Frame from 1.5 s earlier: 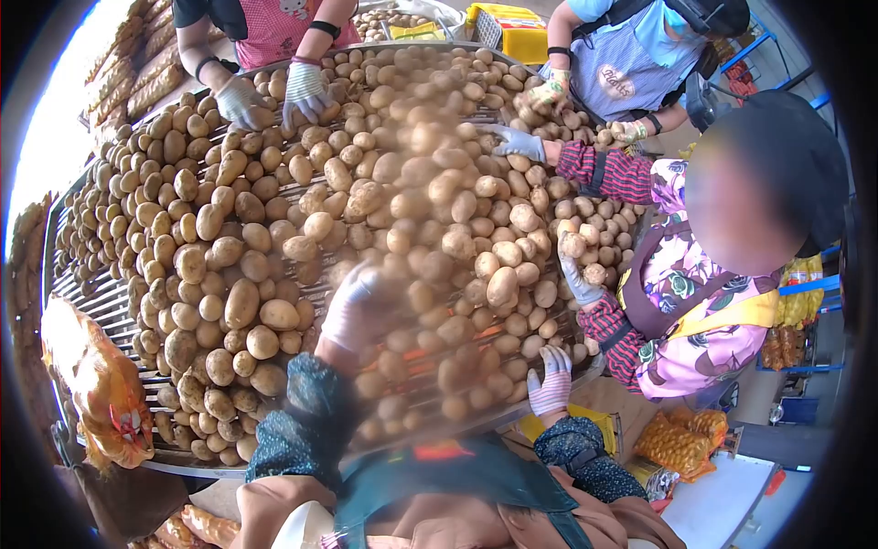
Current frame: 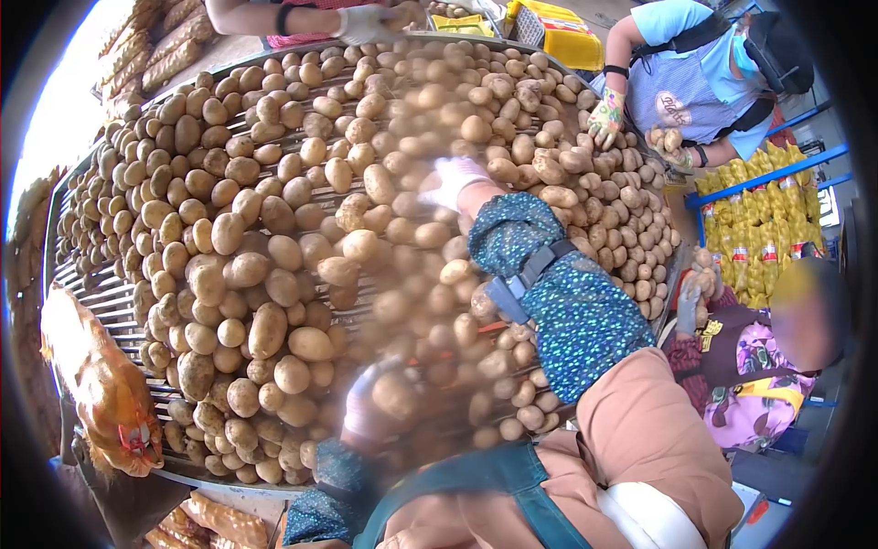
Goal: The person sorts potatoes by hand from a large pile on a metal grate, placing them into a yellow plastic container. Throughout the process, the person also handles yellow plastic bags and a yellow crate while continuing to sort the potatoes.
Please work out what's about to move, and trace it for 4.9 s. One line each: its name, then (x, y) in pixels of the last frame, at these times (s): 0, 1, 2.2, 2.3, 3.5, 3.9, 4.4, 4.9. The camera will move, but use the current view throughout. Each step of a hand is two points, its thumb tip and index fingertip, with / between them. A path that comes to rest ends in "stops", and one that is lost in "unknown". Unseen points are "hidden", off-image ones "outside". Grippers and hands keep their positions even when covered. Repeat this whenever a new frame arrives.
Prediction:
handful of potatoes: hidden hidden (373, 265) (374, 297) (595, 279) (595, 311) (491, 434) (525, 491)
round potato: (395, 395) (376, 409) (377, 409) (378, 406) (417, 450) (426, 430) (427, 445) (494, 464)
left hand: (367, 363)/(398, 357) (317, 368)/(378, 340) (328, 364)/(380, 343) (327, 363)/(378, 343) (385, 413)/(446, 401) (405, 384)/(450, 381) (409, 408)/(447, 409) (491, 461)/(507, 438)
right hand: (426, 199)/(441, 168) (375, 200)/(367, 169) (364, 252)/(352, 256) (351, 291)/(343, 285) (616, 239)/(593, 256) (610, 258)/(577, 250) (491, 426)/(472, 397) (550, 482)/(511, 464)

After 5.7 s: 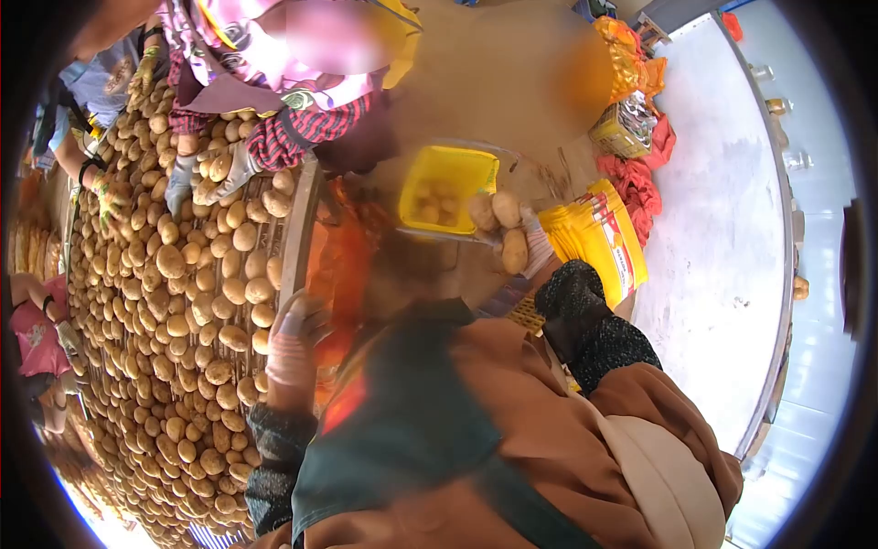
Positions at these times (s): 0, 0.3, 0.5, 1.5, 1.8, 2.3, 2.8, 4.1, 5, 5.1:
handful of potatoes: (503, 225) (503, 210) (495, 204) (425, 204) hidden hidden hidden hidden hidden hidden
left hand: (295, 301)/(304, 291) (268, 341)/(265, 329) (263, 350)/(256, 338) (300, 320)/(260, 293) (299, 322)/(265, 297) (305, 316)/(277, 286) (297, 323)/(268, 294) (307, 318)/(268, 294) (218, 439)/(210, 441) (209, 464)/(203, 471)
right hand: (525, 205)/(494, 199) (520, 189)/(500, 192) (506, 180)/(487, 182) (433, 211)/(432, 207) (424, 190)/(428, 187) (427, 181)/(428, 177) (438, 168)/(435, 154) (480, 158)/(474, 165) (255, 320)/(236, 316) (240, 340)/(217, 337)

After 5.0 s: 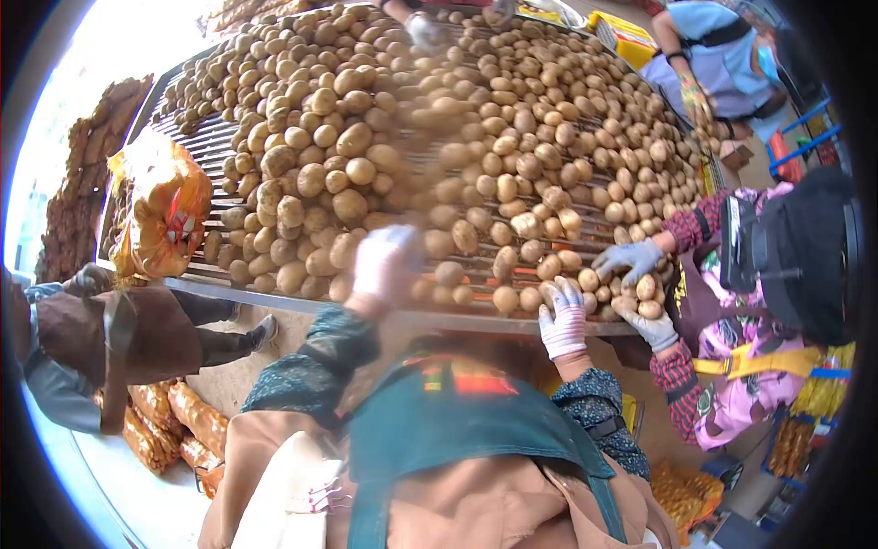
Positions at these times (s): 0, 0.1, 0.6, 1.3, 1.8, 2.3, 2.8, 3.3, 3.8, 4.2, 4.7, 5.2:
handful of potatoes: hidden hidden hidden (375, 161) (422, 177) (512, 281) (594, 425) hidden hidden hidden hidden hidden
round potato: hidden hidden hidden (337, 196) (355, 188) (492, 249) hidden hidden hidden hidden hidden hidden
handful of potatoes: hidden hidden hidden hidden hidden hidden hidden hidden (394, 155) (402, 167) (424, 158) (417, 156)
left hand: (420, 255)/(416, 243) (371, 223)/(358, 209) (369, 213)/(338, 175) (317, 175)/(343, 171) (343, 174)/(363, 166) (491, 241)/(492, 223) (514, 275)/(517, 267) (378, 155)/(375, 130) (396, 160)/(387, 137) (395, 161)/(414, 161) (423, 145)/(433, 149) (415, 144)/(428, 148)
right hand: (542, 308)/(547, 289) (522, 290)/(527, 265) (388, 179)/(384, 151) (369, 168)/(387, 149) (409, 161)/(412, 162) (537, 272)/(492, 249) (609, 429)/(606, 416) (588, 341)/(595, 333) (432, 180)/(427, 162) (533, 155)/(537, 146) (497, 130)/(498, 122) (514, 162)/(509, 154)

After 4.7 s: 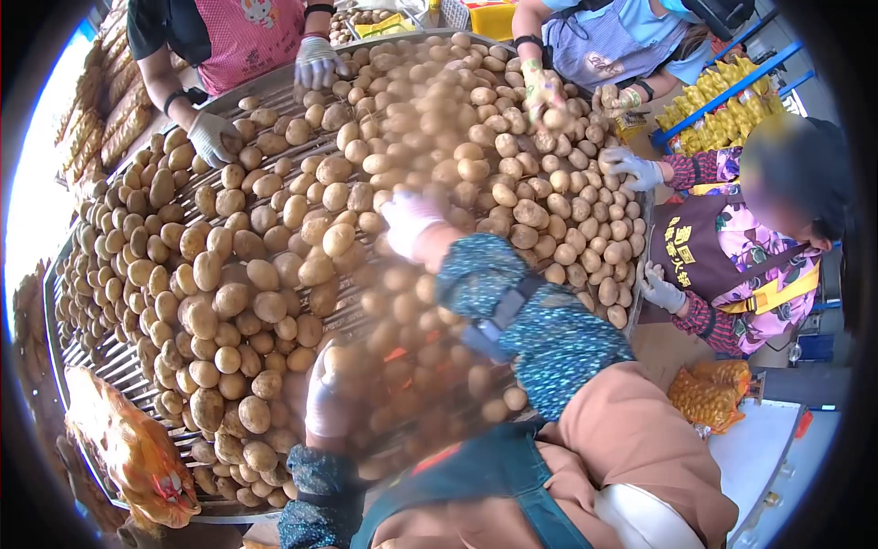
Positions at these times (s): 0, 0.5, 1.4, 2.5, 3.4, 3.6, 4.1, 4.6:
handful of potatoes: (348, 365) (339, 365) hidden hidden (374, 399) stops
left hand: (337, 352)/(349, 340) (329, 355)/(342, 339) (404, 361)/(360, 324) (385, 298)/(400, 281) (334, 385)/(376, 370) (348, 386)/(390, 371) (339, 390)/(376, 369) (324, 386)/(370, 367)
right hand: (396, 228)/(393, 213) (436, 261)/(423, 248) (382, 194)/(372, 171) (425, 299)/(435, 270) (466, 191)/(459, 178) (461, 167)/(454, 148) (471, 146)/(461, 130) (484, 147)/(486, 134)

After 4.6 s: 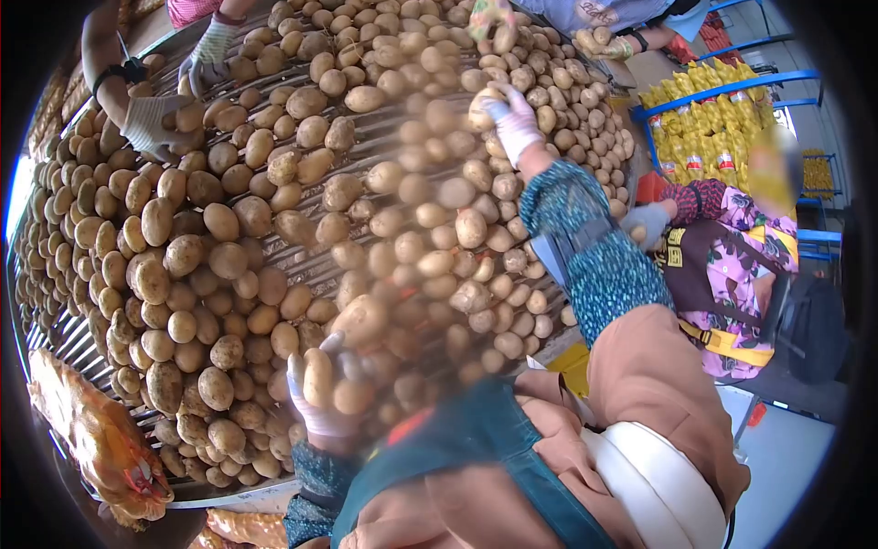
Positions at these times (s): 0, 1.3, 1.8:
handful of potatoes: (339, 375) (401, 420) (523, 401)
handful of potatoes: (486, 108) (490, 397) (554, 419)
left hand: (288, 357)/(338, 336) (371, 403)/(418, 381) (515, 378)/(541, 384)
right hand: (481, 103)/(484, 89) (510, 380)/(467, 371) (575, 403)/(554, 401)

